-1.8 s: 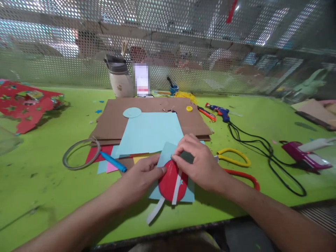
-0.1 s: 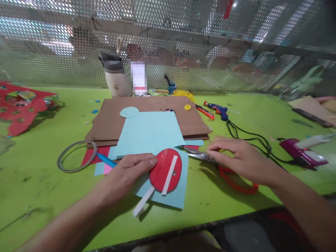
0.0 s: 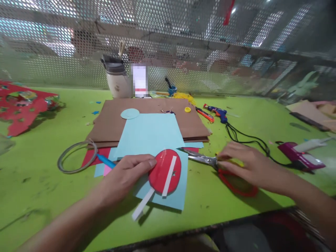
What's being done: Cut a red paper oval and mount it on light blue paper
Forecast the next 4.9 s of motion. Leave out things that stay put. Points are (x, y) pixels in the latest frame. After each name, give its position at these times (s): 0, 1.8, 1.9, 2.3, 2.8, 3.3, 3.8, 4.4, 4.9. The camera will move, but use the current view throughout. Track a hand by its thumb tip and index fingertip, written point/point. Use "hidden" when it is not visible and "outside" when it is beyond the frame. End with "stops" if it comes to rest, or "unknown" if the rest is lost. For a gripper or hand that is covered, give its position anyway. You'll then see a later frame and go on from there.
red paper oval: (165, 172) (169, 203) (169, 202) (169, 203) (168, 204) (169, 204) (167, 205) (169, 202) (153, 145)
small light blue paper square: (163, 179) (159, 209) (160, 209) (160, 209) (161, 208) (161, 209) (161, 211) (162, 208) (154, 157)
scissors with red and yellow handles: (215, 162) hidden (231, 181) (230, 182) (229, 183) (231, 184) (230, 184) (230, 184) (227, 197)
curled white tape backing strip: (143, 204) (135, 224) (135, 225) (135, 225) (134, 222) (134, 223) (132, 221) (136, 219) (148, 177)
left hand: (160, 158)/(149, 177) (164, 183)/(149, 202) (164, 183)/(150, 202) (164, 185)/(148, 202) (162, 187)/(150, 203) (164, 185)/(149, 202) (163, 186)/(149, 203) (165, 184)/(150, 202) (148, 146)/(147, 155)

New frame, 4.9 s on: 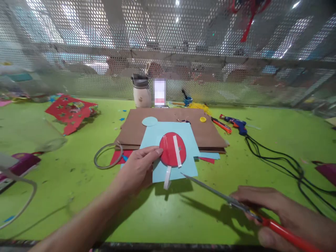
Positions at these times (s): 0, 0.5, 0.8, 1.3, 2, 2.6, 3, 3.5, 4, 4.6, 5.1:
red paper oval: (173, 150) (179, 160) (180, 162) (178, 160) (179, 161) (179, 161) (179, 161) (180, 162) (179, 160) (172, 149) (179, 158)
small light blue paper square: (173, 160) (179, 166) (178, 168) (178, 166) (178, 167) (178, 167) (178, 167) (179, 167) (178, 165) (174, 157) (178, 164)
scissors with red and yellow handles: (247, 211) (237, 208) (235, 208) (236, 210) (236, 209) (237, 210) (235, 209) (236, 210) (237, 207) (231, 204) (241, 205)
curled white tape backing strip: (167, 178) (171, 192) (172, 193) (171, 189) (172, 194) (173, 195) (171, 193) (173, 197) (172, 193) (170, 176) (171, 187)
left hand: (168, 150)/(167, 158) (172, 158)/(170, 174) (173, 158)/(158, 176) (173, 158)/(165, 176) (172, 158)/(162, 177) (174, 157)/(159, 177) (174, 157)/(162, 177) (174, 159)/(170, 177) (174, 157)/(163, 178) (168, 151)/(170, 162) (173, 159)/(172, 173)
right hand: (253, 239)/(229, 207) (242, 236)/(220, 212) (235, 234)/(226, 222) (235, 234)/(230, 225) (237, 232)/(235, 228) (234, 232)/(236, 227) (233, 237)/(227, 226) (238, 238)/(217, 220) (234, 231)/(220, 216) (232, 234)/(216, 197) (242, 233)/(224, 210)

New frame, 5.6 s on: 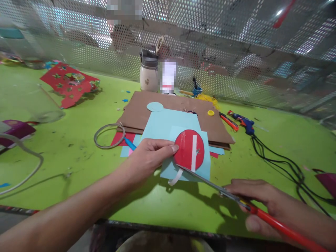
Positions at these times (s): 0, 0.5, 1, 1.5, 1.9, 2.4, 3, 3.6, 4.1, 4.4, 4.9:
red paper oval: (189, 150) (188, 150) (190, 151) (189, 150) (189, 150) (188, 146) (190, 151) (190, 149) (188, 148) (185, 143) (176, 133)
small light blue paper square: (186, 155) (186, 154) (186, 156) (186, 155) (186, 155) (187, 152) (187, 157) (187, 156) (186, 155) (184, 149) (179, 141)
scissors with red and yellow handles: (241, 202) (239, 201) (239, 202) (238, 201) (238, 201) (237, 198) (238, 200) (237, 200) (234, 198) (233, 201) (246, 194)
curled white tape backing strip: (176, 178) (176, 178) (177, 180) (177, 179) (178, 177) (178, 171) (177, 177) (176, 176) (174, 173) (172, 181) (192, 187)
left hand: (181, 147)/(178, 163) (180, 144)/(170, 161) (183, 146)/(173, 163) (182, 146)/(177, 162) (182, 146)/(178, 162) (180, 143)/(171, 162) (183, 145)/(173, 163) (182, 145)/(179, 164) (181, 145)/(176, 163) (179, 140)/(174, 156) (171, 136)/(177, 140)
right hand: (238, 226)/(218, 207) (240, 229)/(218, 208) (238, 227)/(227, 217) (236, 225)/(227, 214) (232, 223)/(222, 212) (231, 218)/(222, 210) (235, 225)/(216, 206) (231, 219)/(225, 212) (230, 214)/(224, 206) (227, 215)/(218, 199) (249, 214)/(231, 181)

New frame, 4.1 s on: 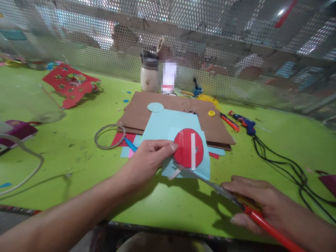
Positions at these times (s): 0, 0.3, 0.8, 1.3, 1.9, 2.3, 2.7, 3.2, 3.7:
red paper oval: (188, 149) (185, 144) (177, 134) (175, 136) (185, 150) (167, 116) (192, 135) (169, 120) (185, 171)
small light blue paper square: (186, 155) (184, 150) (179, 142) (174, 147) (172, 135) (183, 162) stops
scissors with red and yellow handles: (235, 200) (234, 203) (247, 196) (237, 164) (232, 158) (231, 152) (215, 150) (214, 145) (214, 148)
curled white tape backing strip: (174, 174) (173, 182) (192, 188) (201, 150) (200, 140) (200, 140) (193, 135) (182, 127) (188, 131)
left hand: (182, 146)/(176, 164) (179, 141)/(174, 157) (171, 137)/(177, 140) (171, 136)/(174, 139) (180, 145)/(179, 155) (156, 116)/(161, 115) (181, 130)/(184, 143) (166, 124)/(166, 128) (183, 163)/(178, 174)
right hand: (231, 216)/(224, 208) (228, 217)/(219, 201) (250, 216)/(232, 183) (233, 170)/(231, 157) (235, 164)/(230, 151) (238, 163)/(225, 142) (224, 162)/(208, 141) (223, 156)/(211, 139) (222, 153)/(217, 143)

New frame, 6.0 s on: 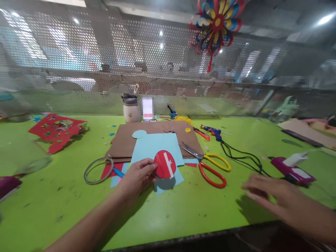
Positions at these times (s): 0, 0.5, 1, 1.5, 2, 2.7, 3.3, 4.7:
red paper oval: (164, 165) (163, 157) (160, 153) (157, 155) (145, 152) (146, 149) (151, 155) (151, 157)
scissors with red and yellow handles: (201, 157) (198, 157) (200, 157) (199, 158) (198, 161) (179, 165) stops
left hand: (161, 165)/(159, 167) (160, 158)/(157, 162) (160, 157)/(156, 158) (153, 156)/(148, 162) (142, 152)/(137, 157) (142, 151)/(137, 155) (156, 161)/(158, 158) (157, 164)/(154, 162)

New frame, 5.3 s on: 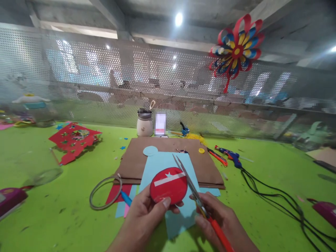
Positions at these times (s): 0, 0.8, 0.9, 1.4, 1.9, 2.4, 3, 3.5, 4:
red paper oval: (169, 186) (169, 186) (169, 186) (167, 185) (167, 185) (166, 185) (180, 196) (184, 207) (187, 210)
scissors with red and yellow handles: (201, 206) (201, 206) (200, 206) (201, 205) (200, 205) (215, 191) (221, 188) (225, 189) (225, 189)
left hand: (175, 198)/(172, 190) (175, 196)/(173, 191) (174, 197)/(174, 191) (173, 195)/(173, 189) (173, 194)/(172, 186) (170, 195)/(169, 186) (177, 196)/(175, 195) (182, 204)/(182, 212) (182, 209)/(184, 224)
right hand: (192, 218)/(188, 201) (192, 216)/(189, 202) (192, 216)/(189, 201) (193, 218)/(188, 204) (194, 216)/(188, 204) (208, 197)/(206, 188) (222, 193)/(218, 186) (192, 203)/(184, 199) (188, 201)/(192, 208)

